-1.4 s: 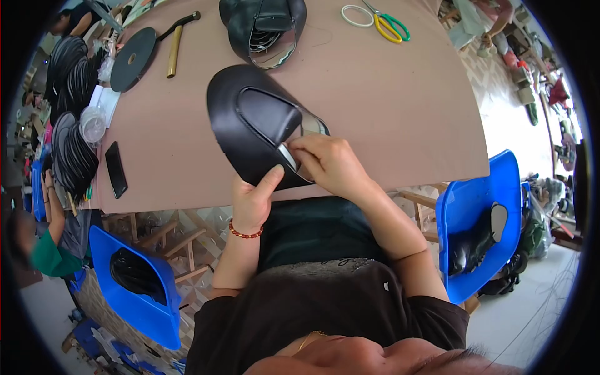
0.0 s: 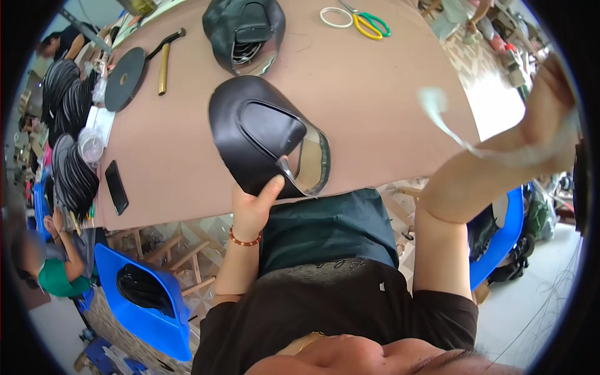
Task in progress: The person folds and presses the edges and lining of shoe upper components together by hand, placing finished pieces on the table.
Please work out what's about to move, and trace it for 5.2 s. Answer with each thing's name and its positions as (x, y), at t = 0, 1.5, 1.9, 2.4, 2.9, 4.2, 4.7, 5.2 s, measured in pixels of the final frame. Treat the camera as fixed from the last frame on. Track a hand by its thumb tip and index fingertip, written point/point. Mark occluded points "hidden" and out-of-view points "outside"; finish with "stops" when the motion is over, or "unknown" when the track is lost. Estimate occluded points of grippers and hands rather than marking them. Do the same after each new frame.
black leather shoe upper: (261, 136) (233, 147) (222, 154) (239, 143) (217, 136) (217, 152) (218, 160) (220, 153)
left hand: (280, 176)/(278, 157) (254, 176)/(253, 161) (220, 152)/(216, 144) (233, 148)/(244, 145) (238, 155)/(230, 145) (222, 155)/(221, 144) (245, 179)/(238, 160) (234, 169)/(229, 157)

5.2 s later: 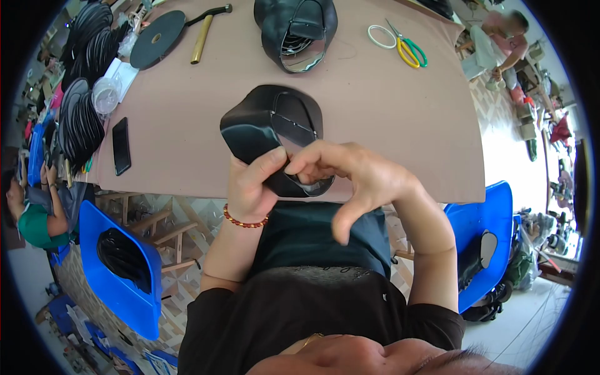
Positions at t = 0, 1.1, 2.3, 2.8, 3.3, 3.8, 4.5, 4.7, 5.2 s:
black leather shoe upper: (272, 133) (282, 141) (274, 140) (277, 157) (257, 167) (271, 149) (253, 151) (259, 161) (255, 148)
left hand: (281, 153)/(278, 140) (301, 172)/(292, 156) (292, 164)/(284, 139) (283, 157)/(288, 134) (231, 129)/(244, 141) (278, 151)/(270, 129) (264, 148)/(257, 126) (257, 139)/(254, 123) (242, 143)/(251, 125)
right hand: (312, 213)/(301, 172) (321, 181)/(315, 168) (317, 174)/(311, 164) (322, 218)/(300, 159) (287, 208)/(280, 193) (300, 151)/(290, 137) (295, 167)/(269, 153) (288, 193)/(273, 149) (277, 158)/(280, 143)

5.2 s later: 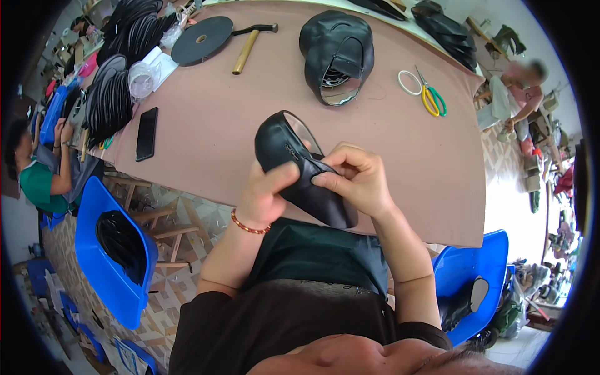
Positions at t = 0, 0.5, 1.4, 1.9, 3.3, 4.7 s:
black leather shoe upper: (298, 167) (304, 166) (309, 175) (306, 171) (347, 144) (338, 143)
left hand: (290, 160)/(298, 146) (311, 171)/(311, 161) (303, 168)/(310, 157) (314, 184)/(316, 167) (152, 151)/(128, 150) (151, 151)/(123, 151)
right hand: (315, 180)/(319, 167) (329, 186)/(327, 175) (329, 179)/(331, 165) (333, 197)/(330, 185) (353, 168)/(358, 159) (345, 163)/(352, 153)

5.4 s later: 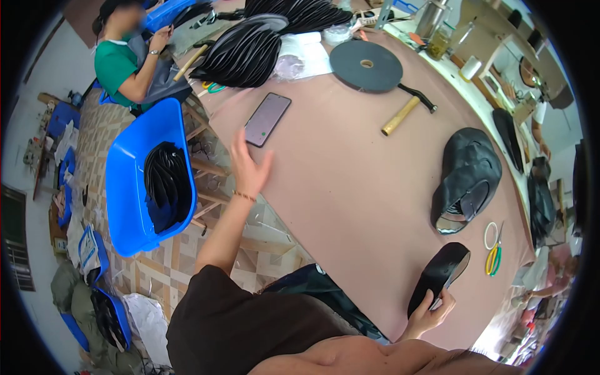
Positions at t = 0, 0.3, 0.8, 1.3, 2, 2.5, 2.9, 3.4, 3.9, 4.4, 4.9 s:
black leather shoe upper: (439, 277) (425, 255) (423, 303) (418, 313) (439, 296) (423, 314) (409, 302) (408, 305) (387, 320) (385, 308) (384, 305)
left hand: (271, 153)/(242, 130) (411, 261)/(417, 256) (428, 294)/(434, 293) (416, 320)/(423, 318) (429, 289)/(441, 297) (417, 334)/(433, 318) (398, 328)/(412, 318) (400, 334)/(416, 323) (393, 335)/(405, 317) (393, 326)/(407, 309) (391, 318)/(404, 300)
right hand: (434, 291)/(443, 290) (430, 274)/(439, 267) (416, 312)/(435, 306) (410, 328)/(428, 326) (419, 325)/(427, 323) (402, 337)/(422, 331) (392, 337)/(398, 335) (400, 332)/(410, 334) (444, 332)/(442, 335) (405, 320)/(407, 322) (406, 318)/(410, 313)

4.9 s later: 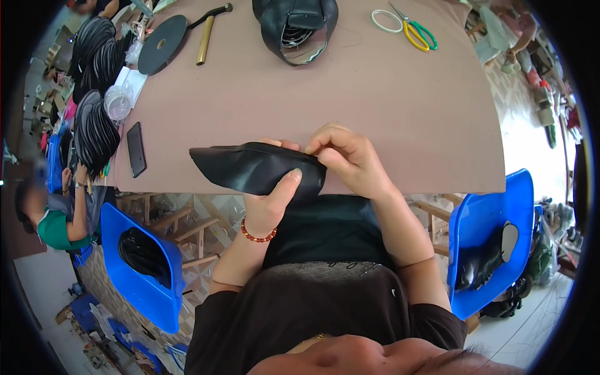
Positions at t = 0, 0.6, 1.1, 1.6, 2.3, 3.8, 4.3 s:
black leather shoe upper: (258, 169) (255, 173) (252, 141) (246, 138) (238, 142) (252, 140) (250, 132)
left hand: (295, 174)/(278, 143) (291, 180)/(280, 149) (282, 155)/(275, 140) (269, 138)/(265, 124) (247, 165)/(250, 115) (281, 147)/(267, 134) (281, 146)/(272, 132)
right hand: (311, 157)/(312, 149) (311, 152)/(317, 146) (313, 169)/(301, 153) (296, 160)/(290, 141) (279, 170)/(287, 142) (305, 134)/(305, 126) (311, 149)/(302, 129)

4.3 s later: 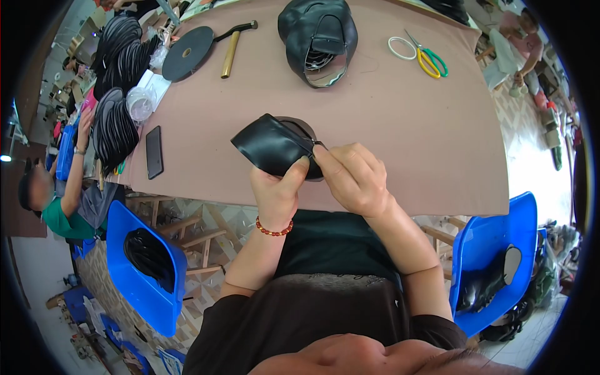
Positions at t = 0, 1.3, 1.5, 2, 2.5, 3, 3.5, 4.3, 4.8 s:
black leather shoe upper: (277, 146) (272, 151) (266, 162) (261, 170) (259, 179) (274, 178) (276, 171) (257, 172) (257, 162)
left hand: (305, 161)/(298, 148) (267, 157)/(268, 123) (260, 151)/(253, 124) (266, 172)/(245, 118) (263, 181)/(237, 133) (281, 178)/(259, 129) (296, 175)/(289, 157) (260, 158)/(265, 153) (260, 166)/(261, 143)
right hand: (331, 166)/(325, 147) (288, 168)/(305, 138) (297, 171)/(305, 142) (295, 176)/(292, 156) (293, 163)/(296, 161) (319, 167)/(300, 155) (312, 155)/(315, 149) (286, 204)/(277, 173) (281, 183)/(280, 149)

